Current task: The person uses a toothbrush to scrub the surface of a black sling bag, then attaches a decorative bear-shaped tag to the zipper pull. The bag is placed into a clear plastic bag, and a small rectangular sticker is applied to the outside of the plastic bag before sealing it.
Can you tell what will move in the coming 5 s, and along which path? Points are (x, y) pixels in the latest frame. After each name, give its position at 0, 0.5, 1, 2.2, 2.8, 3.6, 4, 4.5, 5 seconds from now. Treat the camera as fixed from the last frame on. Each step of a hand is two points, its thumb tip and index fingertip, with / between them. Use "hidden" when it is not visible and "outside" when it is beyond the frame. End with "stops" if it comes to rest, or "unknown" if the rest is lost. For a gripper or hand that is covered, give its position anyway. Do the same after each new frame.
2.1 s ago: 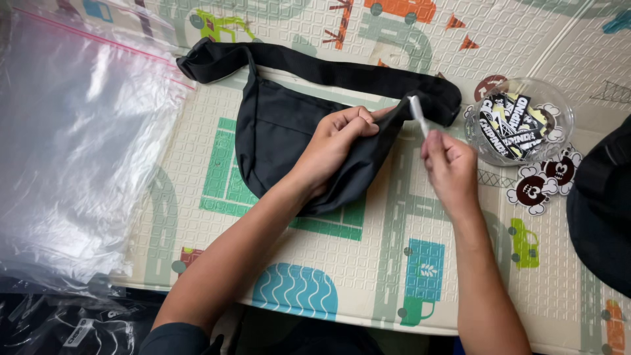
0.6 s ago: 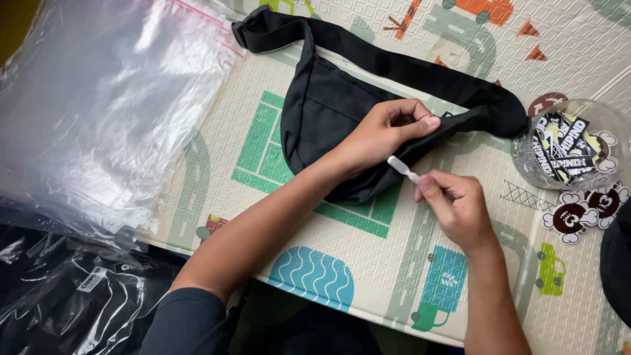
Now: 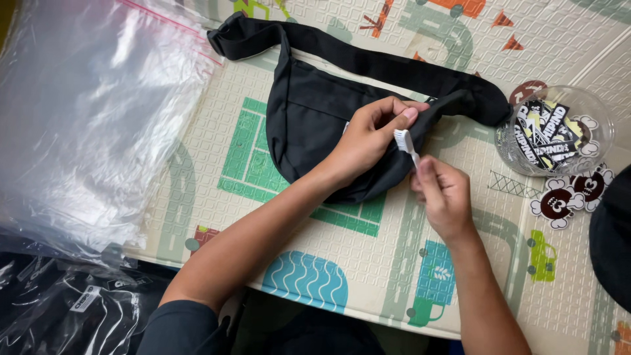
black sling bag: (330, 123) (333, 123) (335, 121) (355, 112) (354, 113) (365, 109) (367, 108) (368, 109) (356, 109)
white toothbrush: (414, 156) (434, 135) (441, 142) (462, 141) (420, 163) (410, 175) (392, 186) (379, 189) (438, 165)
left hand: (415, 108)/(414, 122) (406, 108)/(406, 119) (418, 106)/(415, 121) (429, 126)/(430, 139) (412, 119)/(424, 132) (417, 119)/(431, 131) (411, 122)/(423, 136) (414, 119)/(426, 133) (403, 116)/(415, 126)
right hand: (424, 160)/(412, 188) (441, 138)/(432, 171) (414, 169)/(418, 167) (469, 145)/(455, 181) (423, 163)/(424, 195) (416, 170)/(419, 201) (398, 188)/(409, 214) (386, 188)/(390, 212) (442, 170)/(443, 197)

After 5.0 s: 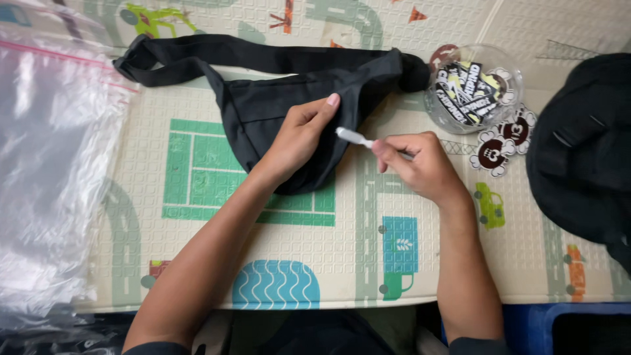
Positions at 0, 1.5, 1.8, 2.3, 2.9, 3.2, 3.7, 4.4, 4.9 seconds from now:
black sling bag: (286, 106) (329, 127) (331, 120) (350, 105) (357, 99) (356, 98) (355, 93) (364, 110) (382, 110)
white toothbrush: (369, 144) (376, 130) (332, 195) (426, 94) (422, 104) (399, 116) (418, 104) (357, 171) (414, 103)
left hand: (332, 103)/(347, 110) (342, 99)/(341, 112) (335, 93)/(337, 102) (364, 181)/(363, 127) (348, 119)/(344, 123) (340, 112)/(346, 116) (336, 100)/(343, 101) (285, 118)/(290, 110) (327, 180)/(324, 164)
right hand: (372, 148)/(381, 173) (381, 126)/(390, 164) (335, 193)/(351, 214) (407, 107)/(409, 113) (425, 116)/(410, 145) (410, 116)/(407, 147) (431, 106)/(417, 135) (353, 180)/(348, 143) (408, 112)/(408, 120)

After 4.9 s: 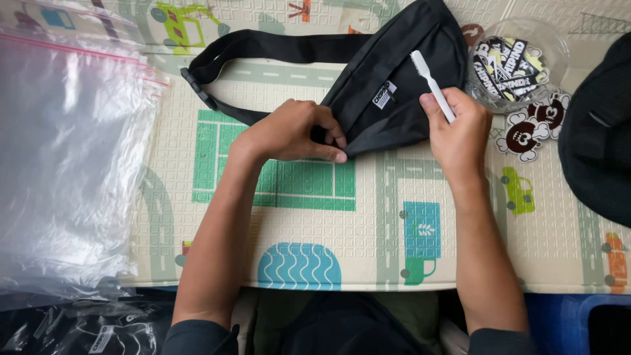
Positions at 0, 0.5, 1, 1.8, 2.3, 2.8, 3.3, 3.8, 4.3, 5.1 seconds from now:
black sling bag: (399, 94) (389, 105) (388, 104) (392, 97) (397, 98) (398, 97) (374, 157) (371, 152) (362, 152) (363, 156)
white toothbrush: (433, 86) (446, 110) (420, 176) (431, 176) (410, 175) (459, 145) (400, 165) (403, 183) (366, 163) (361, 173)
left hand: (345, 164)/(342, 149) (323, 154)/(334, 149) (312, 149)/(331, 152) (401, 165)/(391, 157) (396, 141)/(397, 144) (394, 132)/(397, 138) (353, 184)/(354, 179) (337, 128)/(332, 126) (333, 120)/(329, 125) (334, 131)/(328, 135)
right hand: (426, 96)/(426, 104) (455, 127)/(433, 138) (428, 183)/(425, 201) (440, 181)/(429, 199) (418, 179)/(414, 201) (468, 155)/(457, 175) (407, 170)/(406, 165) (415, 193)/(411, 184) (370, 170)/(374, 166) (369, 177)/(369, 172)

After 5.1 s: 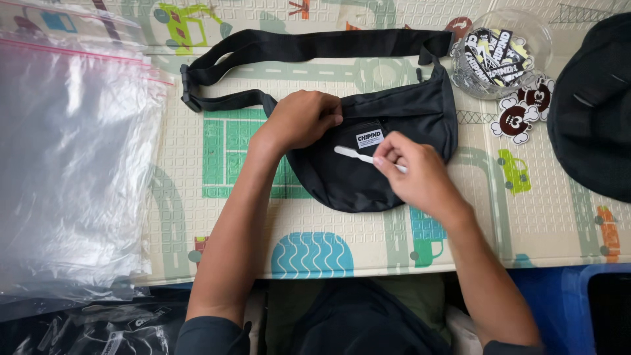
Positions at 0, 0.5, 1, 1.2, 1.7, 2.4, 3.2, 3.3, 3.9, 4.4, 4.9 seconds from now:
black sling bag: (367, 144) (371, 149) (370, 153) (371, 151) (372, 152) (371, 155) (367, 157) (364, 156) (357, 159) (356, 118) (349, 100)
white toothbrush: (367, 159) (374, 247) (392, 160) (458, 137) (408, 184) (414, 207) (375, 135) (365, 140) (435, 114) (439, 69) (464, 58)
left hand: (337, 121)/(332, 125) (337, 122)/(330, 126) (339, 123)/(332, 127) (342, 120)/(332, 126) (338, 121)/(332, 125) (340, 130)/(334, 134) (331, 141)/(314, 128) (328, 143)/(310, 131) (415, 172)/(391, 104) (339, 78)/(345, 46) (284, 23)/(270, 59)
right hand: (375, 162)/(375, 157) (372, 245)/(377, 241) (401, 165)/(400, 161) (468, 143)/(471, 149) (420, 193)/(417, 191) (430, 212)/(429, 210) (382, 141)/(384, 138) (372, 146)/(373, 143) (424, 125)/(423, 120) (431, 74)/(406, 83) (428, 79)/(435, 58)

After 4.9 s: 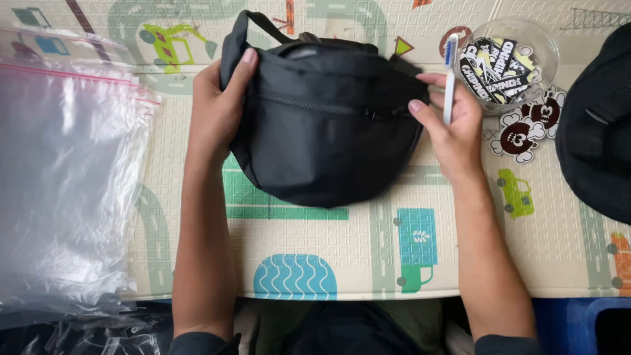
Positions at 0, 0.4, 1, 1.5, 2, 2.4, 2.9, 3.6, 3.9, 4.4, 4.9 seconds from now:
black sling bag: (325, 126) (340, 161) (342, 184) (338, 190) (339, 190) (345, 187) (348, 187) (355, 183) (352, 186) (351, 182) (361, 177)
white toothbrush: (450, 81) (426, 99) (411, 101) (325, 152) (393, 148) (397, 154) (431, 149) (298, 184) (442, 158) (411, 163) (310, 181)
left hand: (252, 53)/(241, 88) (264, 107)/(234, 105) (253, 138)/(255, 138) (267, 159)/(258, 146) (267, 157)/(259, 157) (272, 159)/(258, 154) (273, 155)/(261, 158) (271, 154)/(262, 159) (274, 154)/(261, 164) (283, 158)/(266, 158) (280, 148)/(268, 153)
right hand: (412, 102)/(419, 80) (418, 109)/(424, 109) (420, 105)/(417, 102) (333, 158)/(327, 156) (400, 156)/(398, 150) (404, 162)/(403, 157) (442, 158)/(443, 157) (305, 197)/(306, 192) (442, 170)/(444, 173) (419, 168)/(418, 166) (316, 178)/(312, 184)

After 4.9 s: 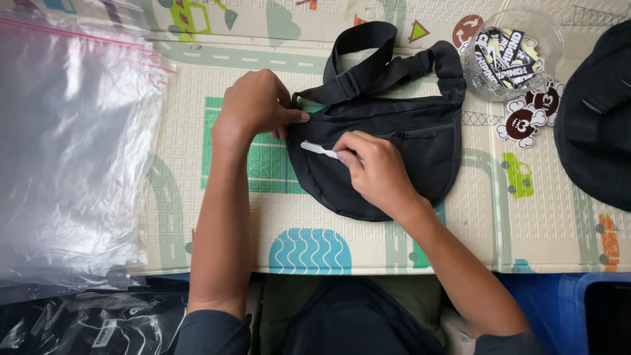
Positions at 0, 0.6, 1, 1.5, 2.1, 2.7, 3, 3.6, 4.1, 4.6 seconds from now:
black sling bag: (380, 153) (369, 153) (371, 156) (372, 159) (375, 161) (378, 162) stops
white toothbrush: (331, 154) (358, 188) (363, 157) (374, 144) (380, 183) (413, 168) (413, 209) (470, 169) (462, 208) (495, 145)
left hand: (300, 121)/(287, 126) (308, 104)/(287, 120) (309, 105)/(287, 119) (330, 113)/(309, 110) (339, 145)/(334, 132) (342, 144)/(332, 130) (342, 144)/(330, 129) (374, 157)/(376, 148) stops
right hand: (338, 151)/(334, 157) (364, 186)/(361, 187) (371, 156)/(365, 156) (383, 145)/(380, 145) (386, 185)/(381, 181) (424, 171)/(416, 161) (421, 210)/(409, 207) (481, 174)/(473, 168) (473, 212)/(466, 205) (503, 152)/(500, 146)

